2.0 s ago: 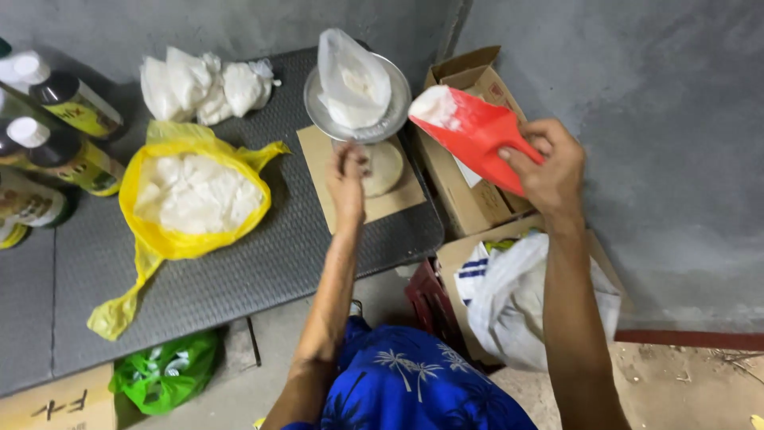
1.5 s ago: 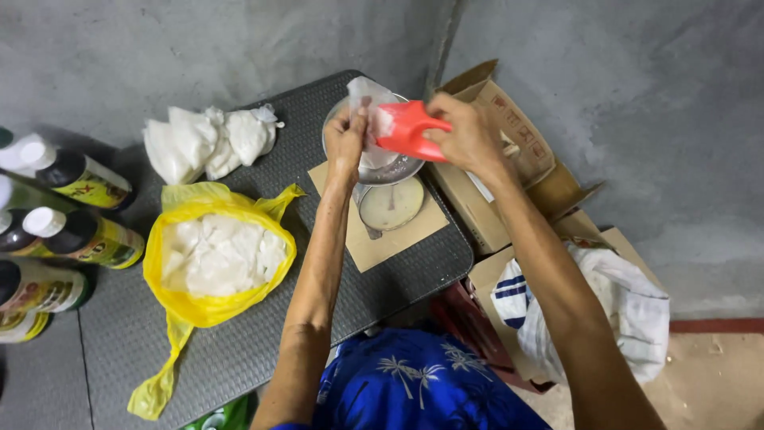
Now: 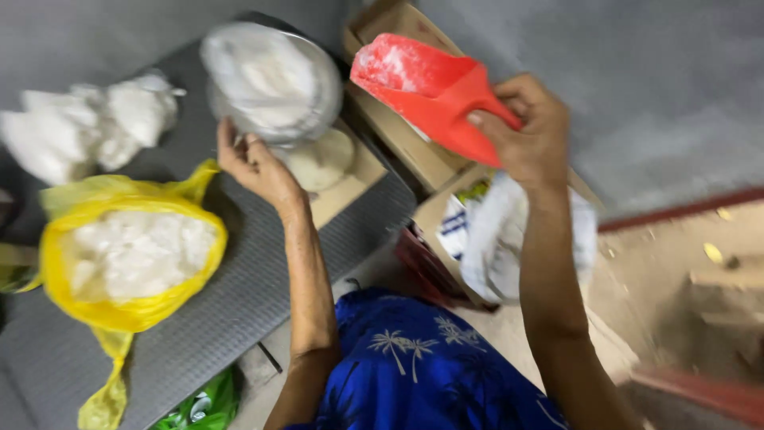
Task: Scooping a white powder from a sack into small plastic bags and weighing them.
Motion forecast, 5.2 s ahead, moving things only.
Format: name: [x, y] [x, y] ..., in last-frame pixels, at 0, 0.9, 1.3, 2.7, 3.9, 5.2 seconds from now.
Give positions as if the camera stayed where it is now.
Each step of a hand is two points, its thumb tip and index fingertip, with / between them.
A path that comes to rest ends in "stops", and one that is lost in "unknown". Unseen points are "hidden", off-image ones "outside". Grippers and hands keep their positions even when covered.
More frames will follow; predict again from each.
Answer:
red plastic scoop: [436, 96] [541, 214] stops
small clear bag of white powder: [265, 81] [265, 81] [265, 81] [295, 99] [258, 76] [284, 76]
left hand: [253, 139]/[226, 124] [614, 238]/[610, 205] [549, 213]/[542, 198] [257, 96]/[257, 95] [153, 11]/[149, 1] [256, 101]/[191, 63]
right hand: [475, 115]/[488, 98] [602, 192]/[570, 187] [645, 225]/[608, 200] [290, 71]/[287, 65] outside [251, 66]/[250, 66]

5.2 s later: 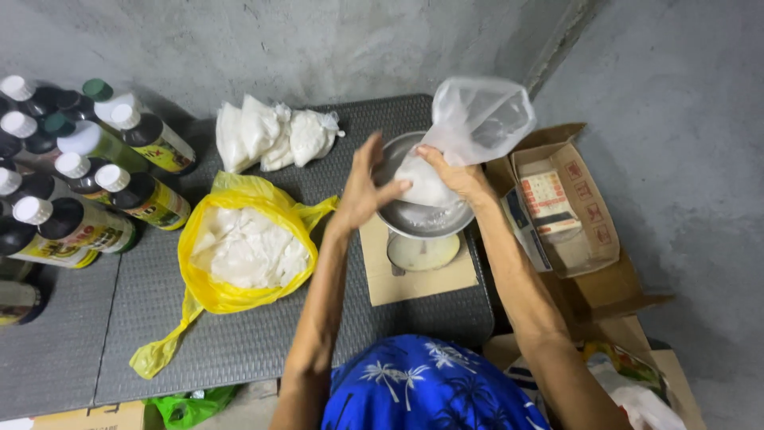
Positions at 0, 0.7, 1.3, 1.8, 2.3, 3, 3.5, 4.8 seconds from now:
small clear bag of white powder: [439, 165] [428, 161] [430, 170] [425, 183] [442, 172] [444, 182] [421, 192] [437, 187]
left hand: [413, 188]/[379, 133] [408, 181]/[400, 166] [420, 204]/[402, 162] [448, 197]/[450, 192] [434, 194]/[440, 187] [437, 191]/[442, 178] [434, 191]/[429, 176] [430, 175]/[432, 175]
right hand: [421, 152]/[418, 149] [426, 133]/[431, 124] [415, 154]/[420, 144] [401, 144]/[407, 131] [488, 108]/[498, 100] [445, 197]/[446, 162] [492, 151]/[488, 162] [468, 160]/[465, 164]

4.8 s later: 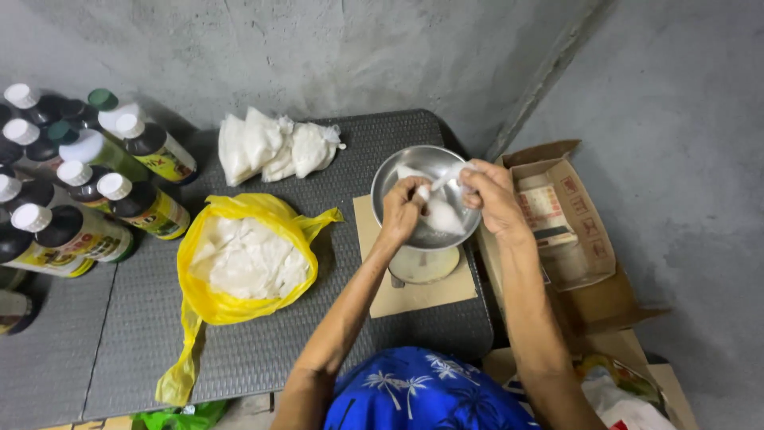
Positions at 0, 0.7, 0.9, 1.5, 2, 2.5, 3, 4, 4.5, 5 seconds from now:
small clear bag of white powder: [437, 203] [430, 201] [429, 200] [427, 202] [417, 189] [423, 193] [421, 200] stops
left hand: [429, 189]/[430, 189] [410, 189]/[415, 188] [412, 192]/[416, 191] [408, 195]/[412, 195] [412, 199]/[415, 197] [419, 201]/[419, 198] [422, 206]/[429, 209] [419, 203]/[423, 197] stops
right hand: [466, 175]/[463, 179] [426, 192]/[438, 162] [431, 179]/[437, 171] [486, 154]/[488, 153] [421, 212]/[423, 202] [427, 198]/[431, 195] [431, 202]/[429, 198] [432, 198]/[432, 197] [428, 202]/[431, 198] [425, 208]/[429, 206]

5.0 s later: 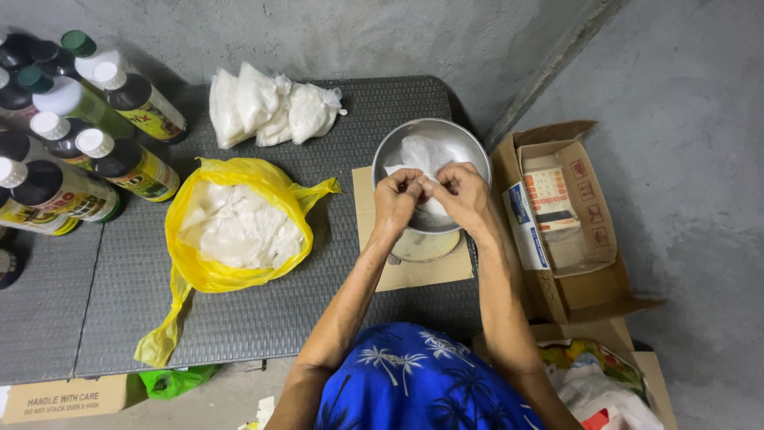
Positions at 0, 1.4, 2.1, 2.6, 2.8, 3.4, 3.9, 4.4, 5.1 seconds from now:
small clear bag of white powder: [429, 179] [424, 171] [332, 190] [315, 204] [326, 168] [331, 127] [327, 115] stops
left hand: [421, 180]/[425, 178] [412, 176]/[411, 164] [306, 202]/[318, 171] [305, 197]/[300, 191] [310, 159]/[298, 149] [317, 160]/[310, 118] [256, 162]/[271, 147] [273, 270]/[262, 250] [239, 249]/[237, 241]
right hand: [431, 186]/[435, 184] [425, 170]/[432, 165] [351, 175]/[343, 175] [320, 217]/[324, 205] [329, 179]/[335, 167] [332, 143]/[344, 134] [346, 192]/[346, 185] [295, 256]/[292, 245] [283, 243]/[280, 236]

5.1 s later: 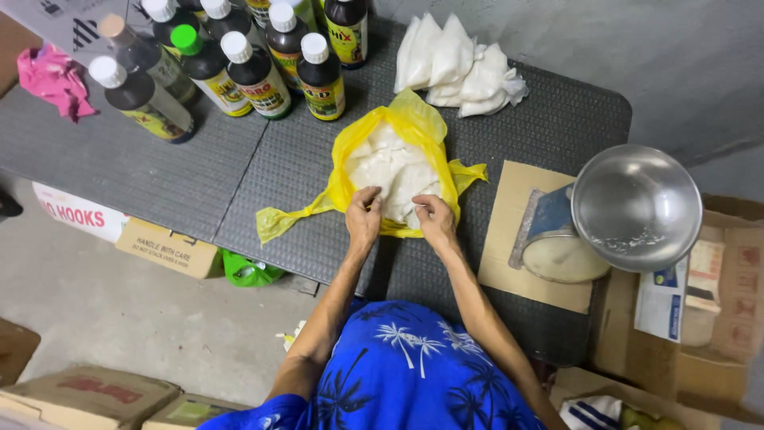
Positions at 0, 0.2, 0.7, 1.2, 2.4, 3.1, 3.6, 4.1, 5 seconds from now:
empty small clear plastic bag: hidden [407, 191] [418, 186] [445, 187] [500, 276] [498, 417] [504, 411] [510, 389] outside
left hand: [378, 198]/[377, 190] [397, 208]/[403, 204] [391, 197]/[400, 168] [422, 195]/[428, 178] [470, 222]/[475, 233] [479, 396]/[478, 393] [497, 372]/[506, 377] [494, 388]/[499, 376] [535, 417]/[541, 409]
right hand: [417, 208]/[416, 200] [408, 192]/[409, 188] [442, 185]/[441, 188] [494, 164]/[482, 167] [553, 293]/[547, 294] outside/[537, 427] outside [527, 419]/[535, 412] outside

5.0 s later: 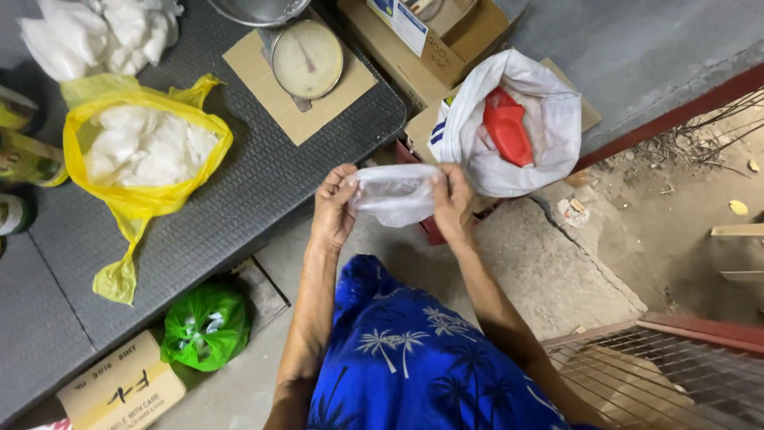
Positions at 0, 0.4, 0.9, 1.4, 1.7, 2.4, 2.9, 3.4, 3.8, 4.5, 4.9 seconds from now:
red plastic scoop: [507, 127] [507, 127] [507, 127] [508, 137] [498, 139] [533, 169] [507, 164] [494, 164] [489, 164] [548, 163] [575, 155]
empty small clear plastic bag: [394, 195] [395, 208] [394, 189] [363, 174] hidden hidden hidden hidden hidden [430, 174] [430, 160]
white woven sack: [511, 124] [511, 124] [511, 124] [511, 124] [502, 144] [543, 138] [549, 140] [546, 137] [544, 138] [499, 147] [525, 148]
left hand: [355, 182]/[356, 174] [366, 194]/[368, 190] [356, 175]/[368, 165] [395, 164]/[396, 159] [459, 168]/[443, 157] [502, 162]/[493, 150] [505, 160]/[496, 150] [497, 159]/[489, 153] [494, 156]/[484, 148] [430, 152]/[416, 150] [433, 131]/[413, 110]
right hand: [434, 179]/[432, 177] [424, 196]/[421, 196] [443, 184]/[439, 177] [516, 161]/[524, 146] [503, 151]/[519, 126] [548, 167]/[538, 160] [526, 166]/[516, 158] [503, 170]/[497, 157] [499, 164]/[494, 150] [564, 178]/[572, 167] [596, 169]/[604, 160]

